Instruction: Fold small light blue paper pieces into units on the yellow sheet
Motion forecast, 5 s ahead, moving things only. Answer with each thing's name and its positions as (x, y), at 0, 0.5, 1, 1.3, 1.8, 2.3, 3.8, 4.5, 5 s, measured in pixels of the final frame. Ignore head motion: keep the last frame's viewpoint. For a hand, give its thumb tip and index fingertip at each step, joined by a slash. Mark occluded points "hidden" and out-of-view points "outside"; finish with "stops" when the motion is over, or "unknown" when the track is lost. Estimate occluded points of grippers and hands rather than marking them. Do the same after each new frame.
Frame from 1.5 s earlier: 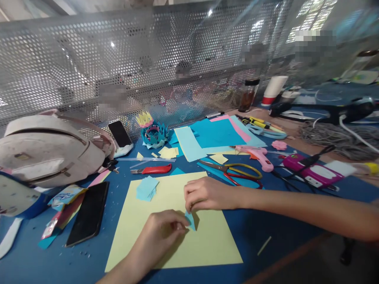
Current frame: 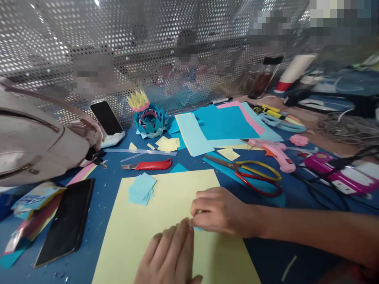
small light blue folded paper piece: (195, 226) (194, 226) (197, 225) (197, 226) (197, 226) (201, 227) (198, 226) (198, 226) (203, 238)
left hand: (203, 274)/(192, 229) (201, 276)/(191, 234) (199, 277)/(196, 235) (202, 276)/(196, 235) (200, 271)/(198, 230) (198, 267)/(199, 238) (191, 265)/(205, 250) (193, 260)/(210, 238) (192, 269)/(216, 252)
right hand: (193, 217)/(201, 223) (195, 224)/(200, 222) (205, 229)/(197, 221) (206, 224)/(203, 222) (209, 227)/(205, 221) (208, 235)/(204, 217) (198, 221)/(199, 219) (199, 228)/(199, 221) (206, 248)/(198, 234)

